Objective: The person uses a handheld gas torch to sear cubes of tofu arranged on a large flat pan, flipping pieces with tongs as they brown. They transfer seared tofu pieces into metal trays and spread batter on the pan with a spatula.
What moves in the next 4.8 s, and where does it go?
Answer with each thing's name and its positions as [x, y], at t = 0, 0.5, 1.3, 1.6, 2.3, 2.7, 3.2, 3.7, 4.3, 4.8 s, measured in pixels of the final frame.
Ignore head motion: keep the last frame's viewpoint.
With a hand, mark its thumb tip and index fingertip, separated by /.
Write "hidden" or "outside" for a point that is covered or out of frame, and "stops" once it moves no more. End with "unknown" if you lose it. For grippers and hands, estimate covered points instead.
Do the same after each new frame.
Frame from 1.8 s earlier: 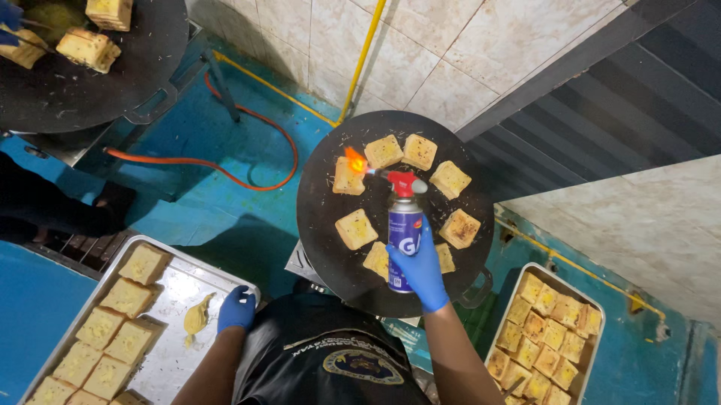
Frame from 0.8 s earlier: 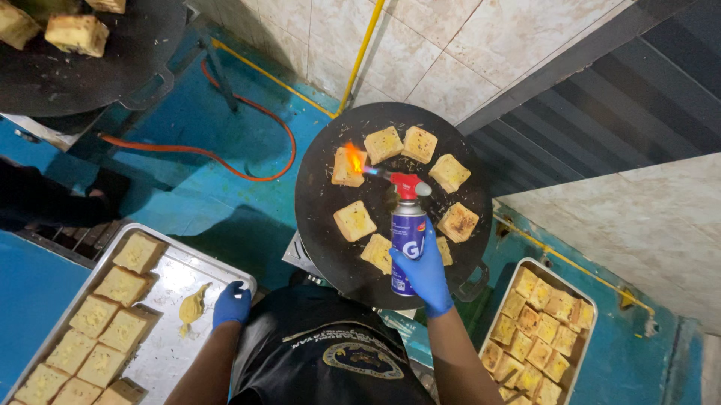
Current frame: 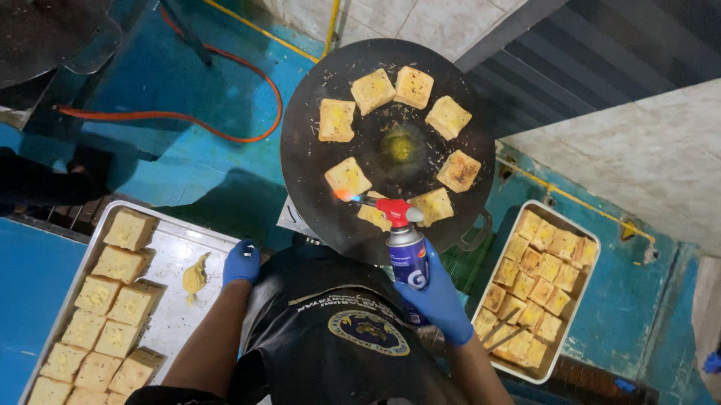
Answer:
gas torch with purple canister and red head: [406, 254] [397, 236] [414, 243] [417, 241] [419, 233] [428, 247] [433, 244] [417, 238] [355, 264] [356, 277]
left hand: [258, 246]/[253, 240] [258, 242]/[251, 234] [264, 241]/[258, 232] [260, 241]/[255, 234] [265, 241]/[258, 232] [265, 245]/[259, 238] [268, 242]/[263, 239] [278, 245]/[274, 248] [361, 297]/[364, 266] [363, 301]/[358, 261]
right hand: [397, 284]/[419, 238] [385, 266]/[411, 221] [402, 273]/[427, 229] [405, 271]/[430, 229] [407, 262]/[431, 220] [415, 275]/[438, 235] [419, 274]/[441, 236] [402, 266]/[429, 224] [351, 298]/[379, 248] [348, 317]/[385, 279]

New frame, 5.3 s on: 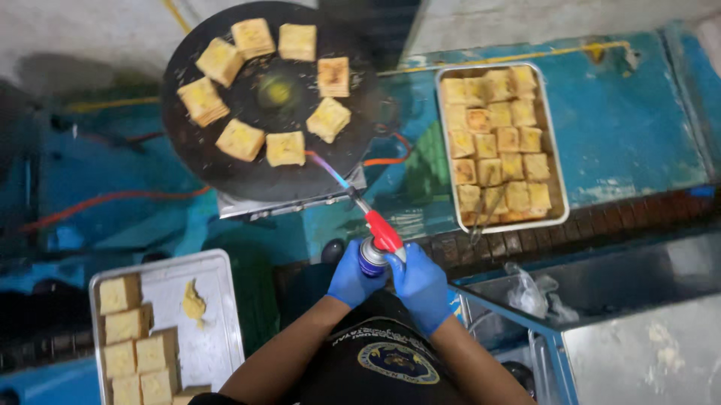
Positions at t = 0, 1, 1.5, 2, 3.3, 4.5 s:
gas torch with purple canister and red head: [375, 253] [397, 252] [463, 313] [581, 378] hidden hidden
metal tongs: [486, 214] [486, 214] [486, 214] [486, 214] hidden [371, 196]
left hand: [392, 272]/[375, 245] [393, 274]/[399, 252] [441, 320]/[463, 301] [444, 294]/[461, 257] [241, 362]/[217, 363] [308, 178]/[295, 171]
right hand: [391, 257]/[401, 257] [417, 270]/[451, 248] [480, 330]/[494, 324] [593, 384]/[607, 392] [426, 222]/[470, 214] [392, 221]/[401, 226]

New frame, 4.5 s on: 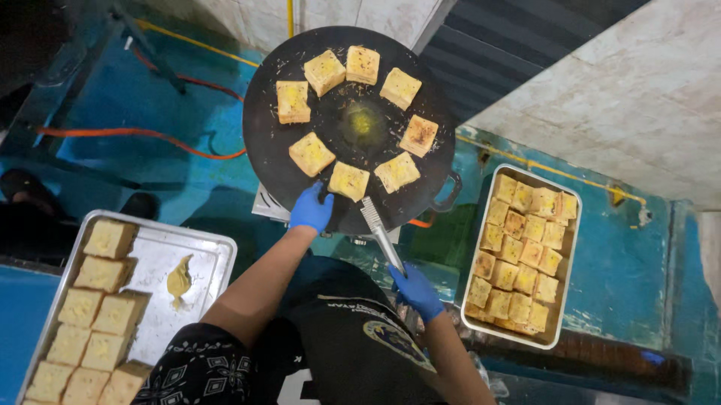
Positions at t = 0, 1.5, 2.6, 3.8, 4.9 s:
metal tongs: [384, 240] [393, 253] [408, 252] [398, 224] [439, 201]
yellow tofu cube: [397, 172] [397, 172] [397, 172] [385, 178] [379, 189]
yellow tofu cube: [348, 181] [375, 187] [346, 185] [323, 191] [323, 191]
left hand: [332, 194]/[321, 180] [368, 223]/[363, 207] [343, 225]/[333, 201] [347, 176]/[342, 176] [362, 142]/[355, 153]
right hand: [390, 269]/[395, 276] [393, 295]/[407, 285] [406, 295]/[406, 289] [422, 262]/[416, 234] [447, 223]/[438, 225]

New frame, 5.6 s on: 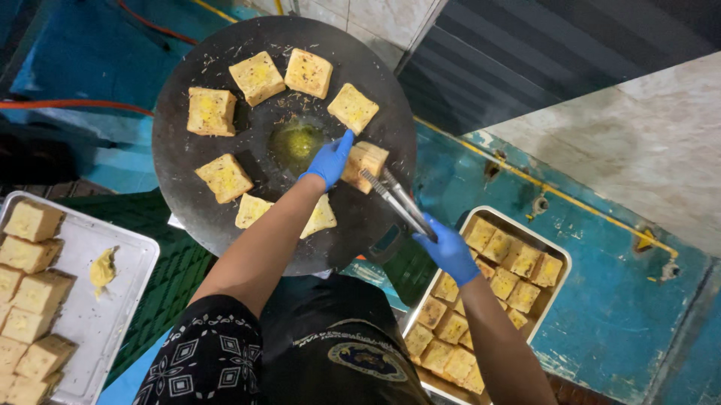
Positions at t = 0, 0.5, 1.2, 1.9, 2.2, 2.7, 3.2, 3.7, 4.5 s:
metal tongs: [400, 204] [398, 219] [424, 164] [408, 152] [417, 154] [426, 170] [411, 176] [424, 176] [415, 123]
yellow tofu cube: [353, 108] [353, 108] [353, 108] [356, 105] [357, 97] [357, 122] stops
yellow tofu cube: [365, 165] [358, 177] stops
left hand: [350, 133]/[349, 140] [343, 156]/[339, 152] [355, 128]/[337, 105] [360, 121]/[350, 98] [359, 104]/[353, 99] [348, 118]/[344, 115] [349, 148]/[348, 122] [362, 155]/[359, 123] [339, 127]/[328, 105]
right hand: [415, 235]/[422, 211] [436, 258]/[429, 224] [435, 177]/[431, 182] [426, 182]/[424, 173] [448, 186]/[444, 155] [467, 201]/[458, 168] [445, 209]/[443, 175] [446, 211]/[455, 178] [433, 160]/[433, 163]

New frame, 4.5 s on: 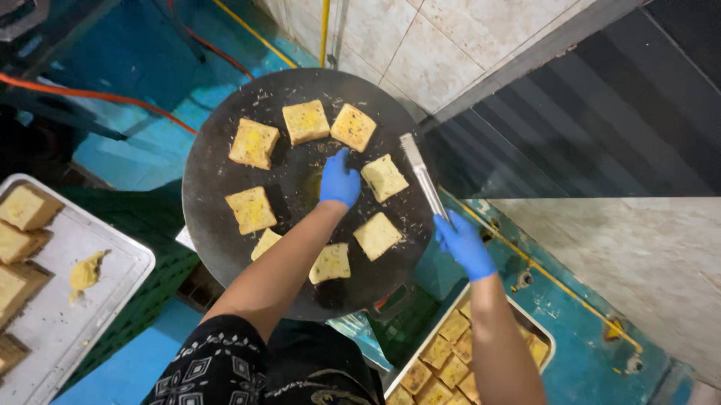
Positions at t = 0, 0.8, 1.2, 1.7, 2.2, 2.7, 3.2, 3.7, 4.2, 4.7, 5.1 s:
metal tongs: [425, 180] [412, 168] [420, 166] [458, 161] [361, 195] [358, 189] [365, 192] [349, 212] [348, 177] [338, 202] [332, 207]
yellow tofu cube: [254, 144] [254, 144] [254, 144] [254, 144] [254, 144] [254, 144] [254, 144] [268, 150] [274, 146] [261, 162] [270, 167]
yellow tofu cube: [305, 121] [305, 121] [305, 121] [305, 121] [315, 120] [324, 126] [317, 124] [308, 128] stops
yellow tofu cube: [354, 127] [357, 131] [359, 130] [362, 139] stops
left hand: [353, 168]/[347, 146] [361, 174]/[351, 142] [361, 173]/[345, 141] [375, 172]/[368, 157] [319, 137]/[319, 114] [342, 122]/[336, 124] [322, 119]/[323, 125] [277, 154]/[276, 145] [290, 155]/[289, 142] [282, 182]/[278, 166] [283, 178]/[276, 163]
right hand: [437, 218]/[435, 220] [432, 196]/[430, 183] [463, 192]/[454, 164] [463, 214]/[474, 185] [374, 231]/[371, 236] [368, 220]/[363, 235] [391, 235]/[393, 204] [370, 244]/[372, 235] [372, 204]/[371, 191] [395, 222]/[373, 195] [381, 239]/[362, 208]

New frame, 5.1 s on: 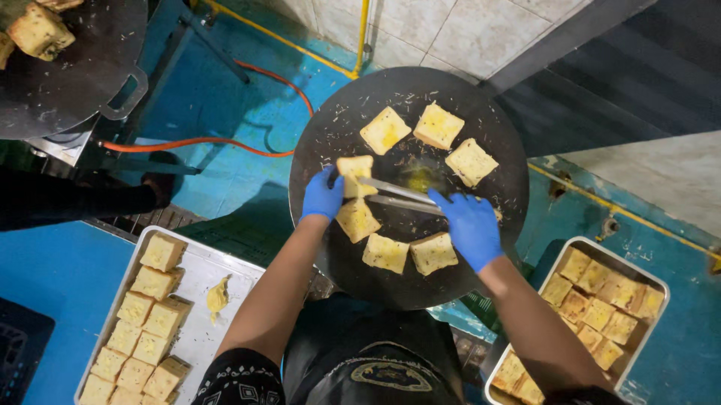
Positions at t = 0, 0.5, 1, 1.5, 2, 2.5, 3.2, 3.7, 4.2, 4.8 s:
metal tongs: [400, 196] [424, 206] [399, 196] [391, 189] [405, 201] [467, 232] [513, 374] [523, 397] outside outside
yellow tofu cube: [357, 220] [357, 220] [354, 215] [333, 217] [348, 215] [353, 213] [353, 221] stops
left hand: [343, 177]/[332, 164] [334, 203]/[328, 194] [343, 203]/[337, 193] [324, 213]/[319, 202] [352, 208]/[333, 191] [350, 211]/[326, 178] [274, 225]/[274, 204] [299, 257]/[300, 250] [430, 349]/[430, 341] outside
right hand: [456, 217]/[431, 191] [463, 221]/[458, 203] [436, 195]/[441, 197] [442, 183]/[421, 166] [461, 199]/[436, 180] [487, 278]/[503, 247] [469, 359]/[480, 371] outside unknown

